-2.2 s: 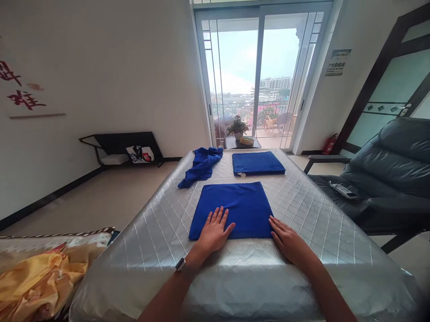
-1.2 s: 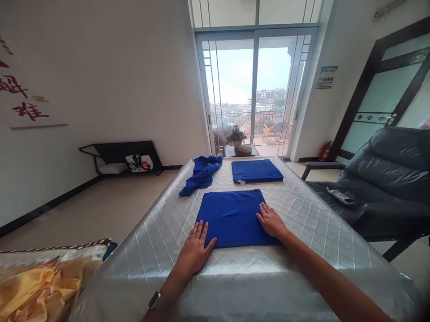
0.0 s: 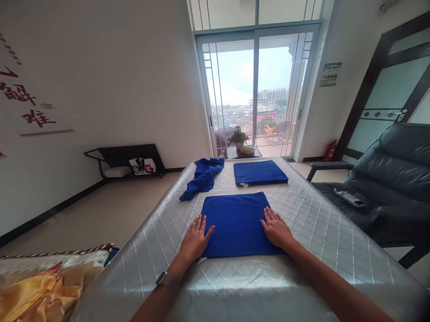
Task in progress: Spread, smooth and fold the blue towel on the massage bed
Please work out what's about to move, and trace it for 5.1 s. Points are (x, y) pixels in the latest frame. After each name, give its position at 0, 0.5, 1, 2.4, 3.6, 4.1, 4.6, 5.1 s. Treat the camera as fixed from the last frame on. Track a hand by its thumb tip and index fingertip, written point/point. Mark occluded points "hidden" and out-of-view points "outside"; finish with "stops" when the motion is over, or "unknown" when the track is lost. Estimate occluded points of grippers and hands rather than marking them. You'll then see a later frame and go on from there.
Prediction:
left hand: (214, 227)/(205, 215) (214, 227)/(205, 216) (215, 223)/(203, 213) (220, 207)/(210, 200) (264, 198)/(259, 193) (220, 200)/(213, 194) stops
right hand: (261, 220)/(264, 209) (257, 205)/(260, 197) (257, 204)/(261, 196) (258, 203)/(260, 195) (259, 203)/(258, 194) (256, 200)/(259, 193) stops

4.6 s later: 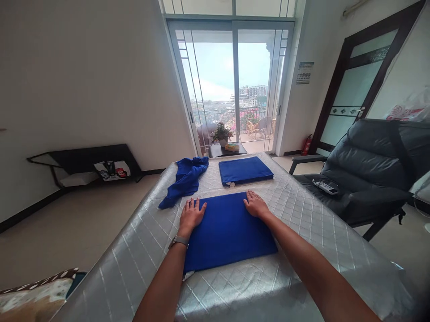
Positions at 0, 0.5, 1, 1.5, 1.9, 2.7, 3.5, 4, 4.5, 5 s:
left hand: (206, 204)/(197, 198) (206, 204)/(197, 198) (231, 198)/(222, 192) (246, 200)/(238, 195) (228, 201)/(220, 196) (208, 204)/(200, 198) (222, 199)/(213, 193) (247, 197)/(241, 193) (225, 202)/(217, 197) (206, 205)/(197, 200)

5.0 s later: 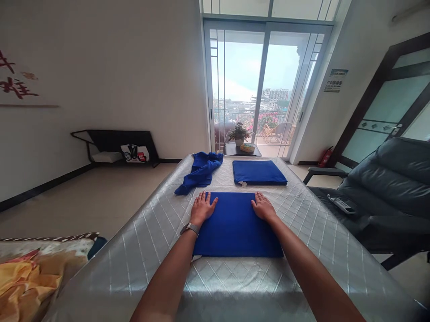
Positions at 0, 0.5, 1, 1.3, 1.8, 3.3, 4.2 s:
left hand: (217, 199)/(209, 193) (217, 198)/(209, 193) (215, 197)/(205, 192) (242, 207)/(236, 198) (248, 211)/(239, 202) (243, 216)/(236, 205) (214, 227)/(205, 214)
right hand: (252, 200)/(256, 193) (251, 206)/(256, 198) (252, 207)/(257, 198) (253, 207)/(256, 199) (253, 207)/(256, 199) (256, 221)/(260, 209) (257, 220)/(260, 209)

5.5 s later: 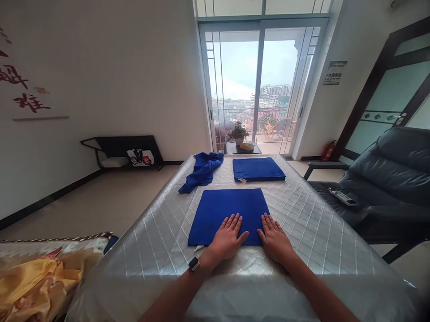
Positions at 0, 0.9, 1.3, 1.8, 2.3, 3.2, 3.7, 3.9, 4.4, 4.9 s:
left hand: (247, 233)/(243, 218) (215, 236)/(208, 221) (224, 237)/(217, 221) (261, 244)/(257, 225) (212, 240)/(204, 225) (213, 240)/(204, 224) (213, 240)/(206, 224) (235, 238)/(229, 221) (247, 219)/(242, 208) (214, 220)/(207, 209)
right hand: (258, 230)/(262, 217) (260, 238)/(262, 223) (263, 239)/(264, 225) (264, 241)/(263, 226) (264, 240)/(264, 225) (255, 218)/(258, 207) stops

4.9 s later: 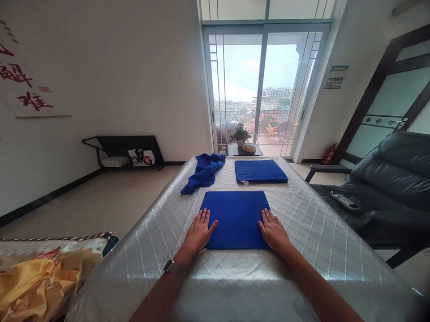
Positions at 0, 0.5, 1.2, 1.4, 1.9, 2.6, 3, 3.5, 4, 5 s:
left hand: (216, 222)/(209, 211) (216, 222)/(209, 211) (215, 223)/(208, 212) (217, 220)/(209, 210) (258, 208)/(253, 200) (217, 205)/(209, 199) (217, 204)/(209, 199) (215, 204)/(208, 199) (244, 199)/(238, 194) (219, 196)/(213, 191)
right hand: (259, 222)/(263, 211) (257, 208)/(260, 200) (256, 206)/(260, 198) (256, 206)/(260, 198) (257, 207)/(259, 199) (256, 207)/(259, 199) (254, 199)/(257, 192) stops

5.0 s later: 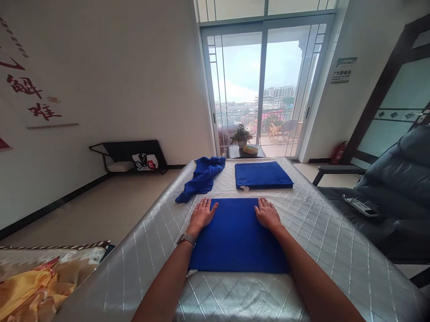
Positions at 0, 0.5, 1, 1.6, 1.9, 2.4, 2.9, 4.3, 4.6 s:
left hand: (216, 205)/(210, 199) (218, 204)/(210, 198) (266, 206)/(260, 199) (218, 204)/(210, 198) (216, 204)/(209, 199) (219, 203)/(211, 196) (263, 207)/(258, 200) (211, 206)/(203, 201) (210, 206)/(201, 202)

